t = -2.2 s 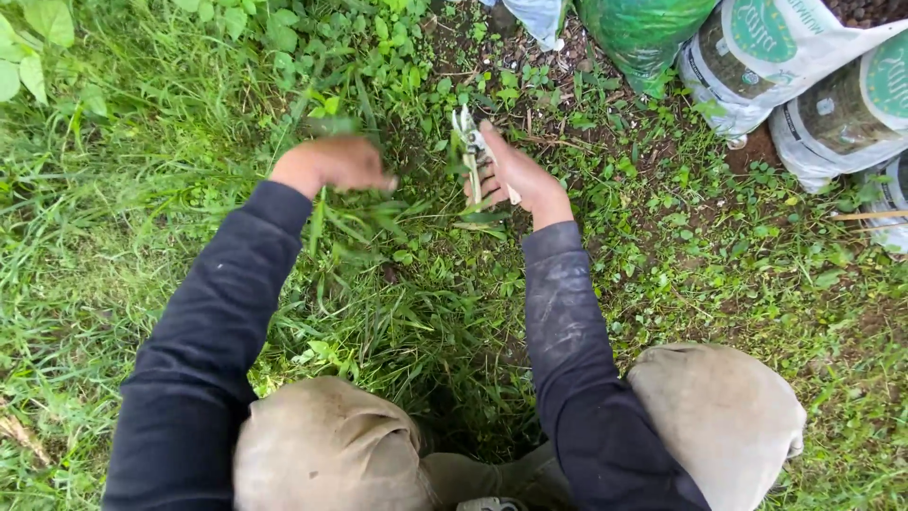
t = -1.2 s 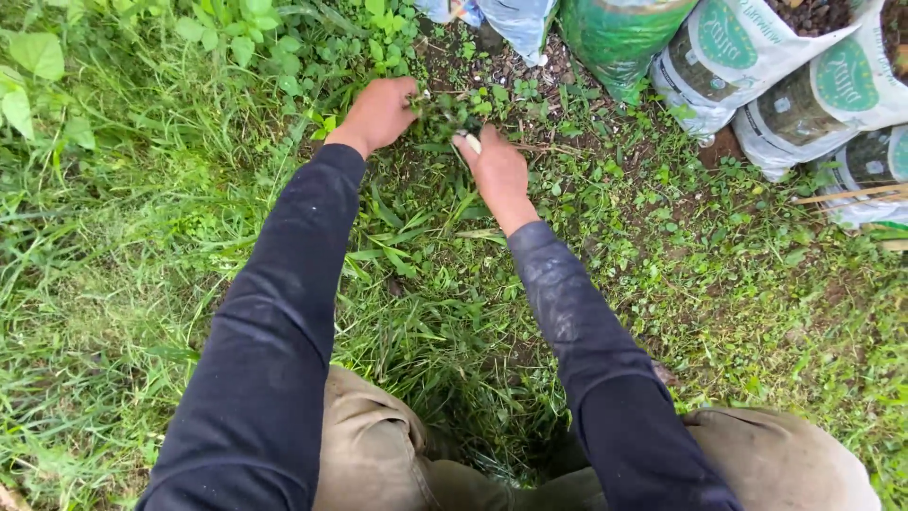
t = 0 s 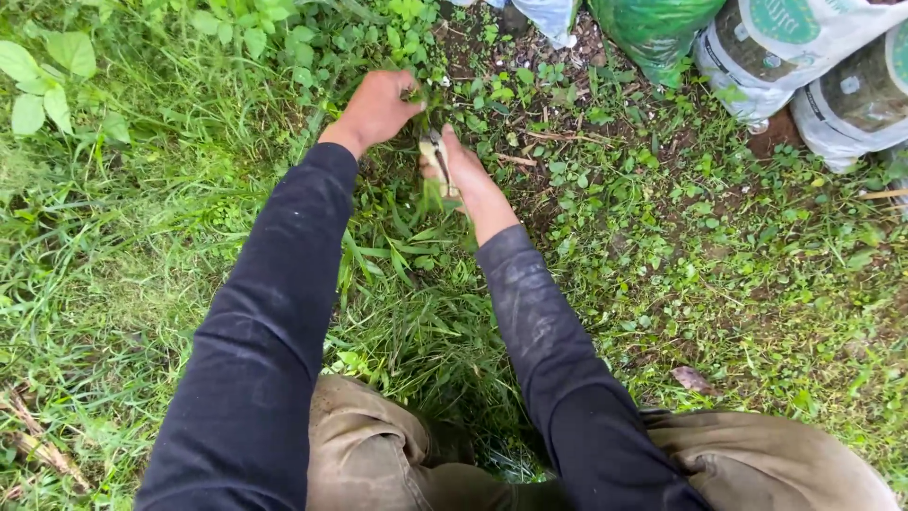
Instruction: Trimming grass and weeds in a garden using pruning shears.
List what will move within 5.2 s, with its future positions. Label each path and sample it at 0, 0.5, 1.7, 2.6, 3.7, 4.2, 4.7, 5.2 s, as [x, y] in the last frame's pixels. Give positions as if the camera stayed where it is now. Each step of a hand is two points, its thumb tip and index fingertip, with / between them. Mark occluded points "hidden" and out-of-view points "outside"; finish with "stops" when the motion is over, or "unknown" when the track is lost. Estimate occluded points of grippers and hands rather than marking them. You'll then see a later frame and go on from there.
cream-handled pruning shears: [437, 156] [406, 176] [385, 188] [378, 184] [373, 138] [381, 153] [389, 138] [400, 143]
left hand: [424, 108]/[417, 98] [378, 123]/[378, 96] [340, 151]/[344, 129] [329, 136]/[338, 121] [342, 91]/[338, 69] [342, 89]/[337, 62] [310, 67]/[298, 48] [317, 72]/[303, 44]
right hand: [448, 126]/[421, 158] [416, 141]/[385, 177] [388, 153]/[372, 199] [388, 149]/[371, 190] [393, 96]/[355, 134] [402, 112]/[362, 158] [415, 94]/[369, 134] [415, 99]/[384, 137]

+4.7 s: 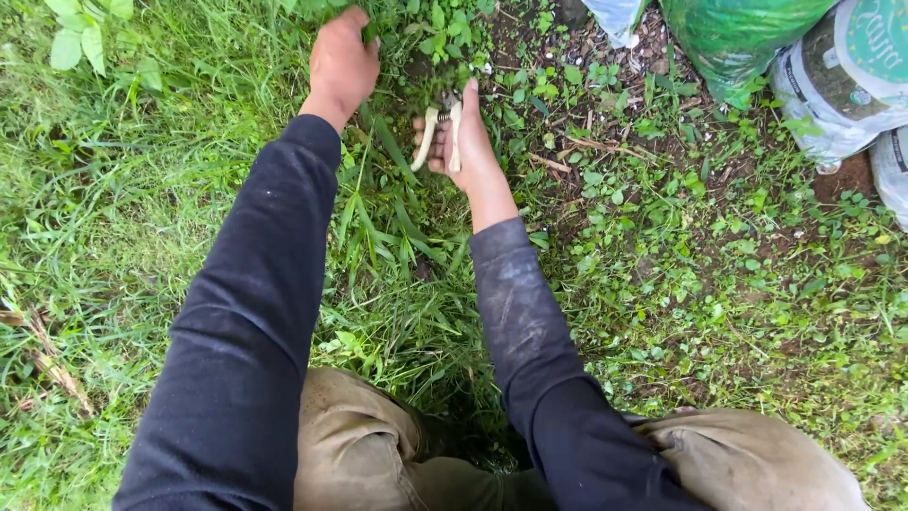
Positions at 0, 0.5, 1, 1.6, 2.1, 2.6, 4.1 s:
cream-handled pruning shears: [443, 125] [453, 131] [504, 173] [477, 139] [450, 101] [452, 104] [448, 151]
left hand: [372, 42]/[364, 22] [380, 48]/[370, 17] [466, 99]/[479, 59] [406, 67]/[374, 32] [414, 61]/[398, 57] [382, 94]/[364, 80] [360, 129]/[348, 127]
right hand: [476, 82]/[422, 118] [475, 88]/[437, 123] [537, 140]/[490, 169] [503, 102]/[457, 145] [455, 37]/[436, 97] [469, 55]/[438, 116] [452, 174]/[466, 129]

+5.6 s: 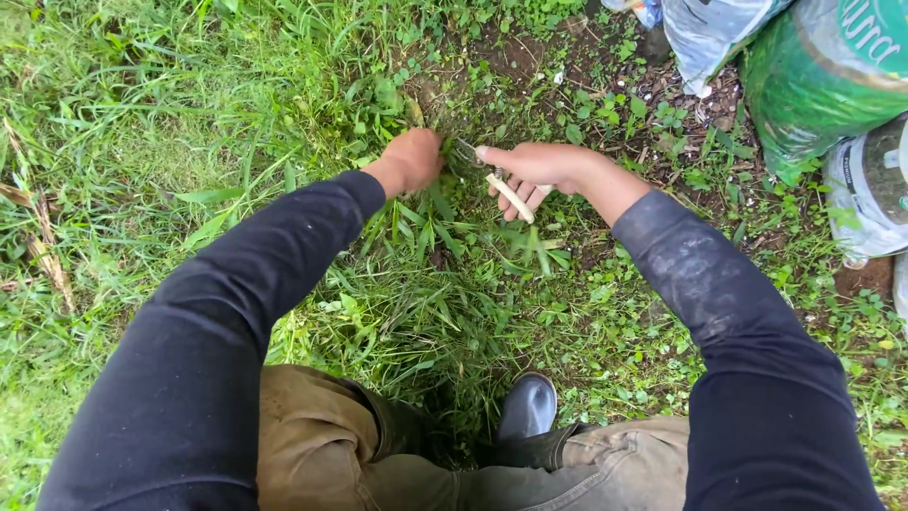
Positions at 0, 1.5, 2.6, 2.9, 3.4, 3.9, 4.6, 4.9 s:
cream-handled pruning shears: [497, 180] [460, 187] [502, 211] [468, 208] [513, 173] [492, 88] [459, 138] [476, 194]
left hand: [439, 166]/[429, 159] [423, 198]/[435, 179] [420, 250]/[407, 249] [428, 240]/[423, 233] [289, 270]/[281, 267] [412, 152]/[401, 84] [352, 128]/[364, 97] [404, 163]/[400, 157]
right hand: [482, 150]/[496, 196] [444, 164]/[466, 205] [465, 189]/[500, 225] [442, 178]/[469, 215] [488, 147]/[517, 192] [477, 48]/[494, 107] [442, 98]/[454, 151] [463, 161]/[471, 191]

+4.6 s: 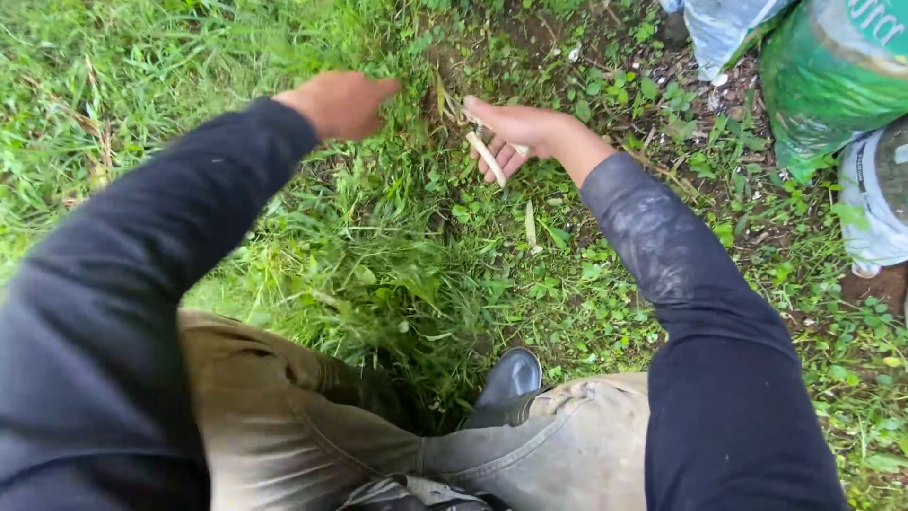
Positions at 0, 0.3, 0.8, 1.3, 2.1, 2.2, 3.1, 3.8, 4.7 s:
cream-handled pruning shears: [482, 141] [495, 197] [486, 188] [467, 223] [446, 201] [440, 198] [456, 238] [483, 216] [439, 224]
left hand: [378, 123]/[393, 93] [426, 161]/[423, 154] [419, 186]/[419, 180] [420, 220]/[406, 200] [392, 181]/[392, 162] [392, 178]/[396, 164] [379, 207]/[379, 201] [440, 230]/[420, 236] [394, 230]/[381, 227]
right hand: [469, 100]/[476, 153] [484, 163]/[490, 194] [475, 166]/[493, 204] [455, 188]/[464, 232] [443, 167]/[438, 210] [435, 164]/[431, 208] [424, 223]/[456, 248] [459, 182]/[484, 228] [431, 203]/[445, 240]

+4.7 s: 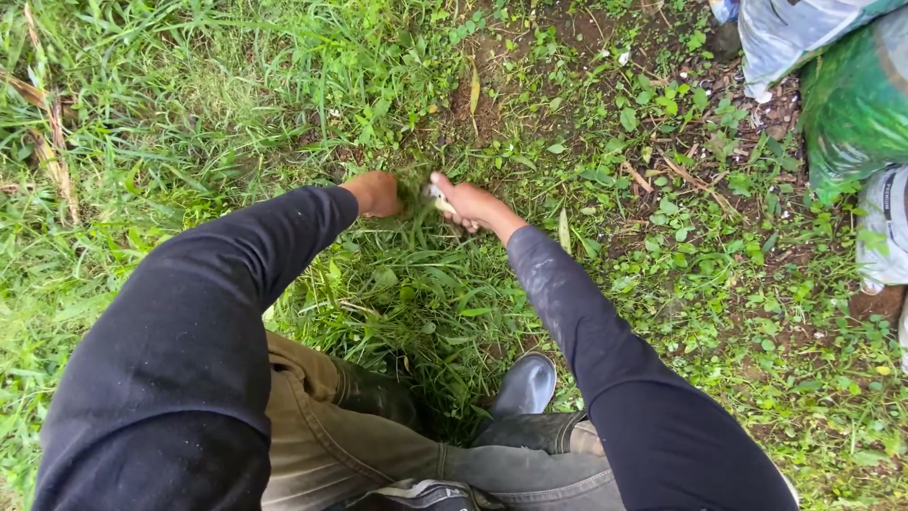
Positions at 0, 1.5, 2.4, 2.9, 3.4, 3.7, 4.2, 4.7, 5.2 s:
cream-handled pruning shears: [443, 200] [440, 202] [508, 218] [484, 200] [472, 211] [488, 226] [522, 228] [520, 76] [476, 27]
pile of cut grass and weeds: [397, 291] [397, 291] [397, 291] [397, 291] [397, 291] [397, 291] [397, 291] [397, 291] [251, 221]
left hand: [395, 204]/[380, 200] [389, 178]/[394, 170] [427, 217]/[424, 212] [441, 202]/[435, 200] [434, 205]/[428, 200] [436, 205]/[431, 202] [315, 228]/[316, 219] [389, 303]/[407, 243] [267, 276]/[264, 254]
right hand: [436, 178]/[448, 217] [434, 161]/[432, 202] [481, 185]/[506, 231] [471, 174]/[487, 211] [457, 182]/[475, 220] [469, 188]/[479, 236] [478, 223]/[533, 244] [495, 82]/[515, 113] [469, 53]/[481, 52]

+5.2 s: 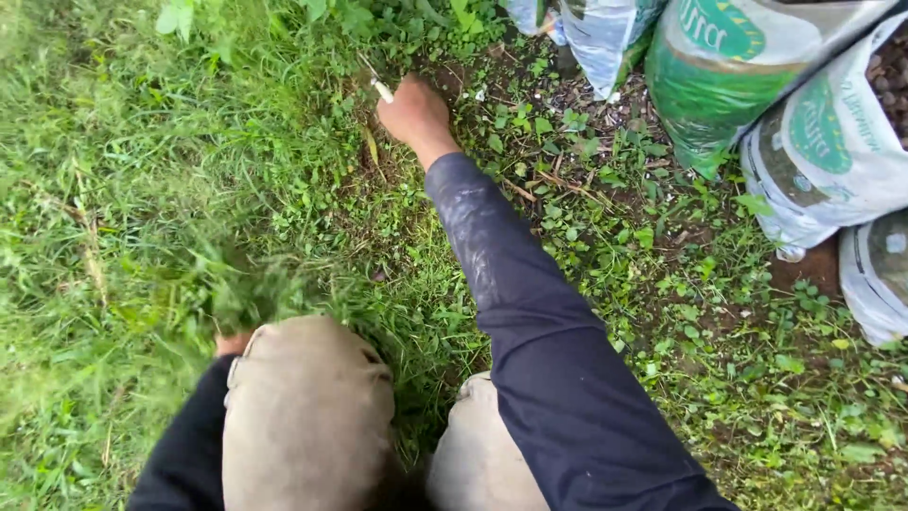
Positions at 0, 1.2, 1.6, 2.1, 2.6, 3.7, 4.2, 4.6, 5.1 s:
cream-handled pruning shears: [382, 88] [387, 217] [378, 212] [366, 207] [356, 210] [336, 172] [355, 180] [375, 155] [375, 134]
left hand: [265, 333]/[261, 314] [345, 175]/[342, 165] [331, 182]/[338, 173] [316, 179]/[332, 161] [308, 168]/[307, 163] [298, 122]/[290, 125] [295, 125]/[292, 127] [259, 114]/[255, 124] [344, 105]/[336, 90]
right hand: [379, 107]/[393, 105] [376, 195]/[383, 228] [380, 186]/[367, 216] [369, 173]/[355, 200] [351, 176]/[346, 219] [332, 137]/[328, 182] [334, 152]/[356, 193] [346, 158]/[394, 158] [359, 149]/[392, 116]

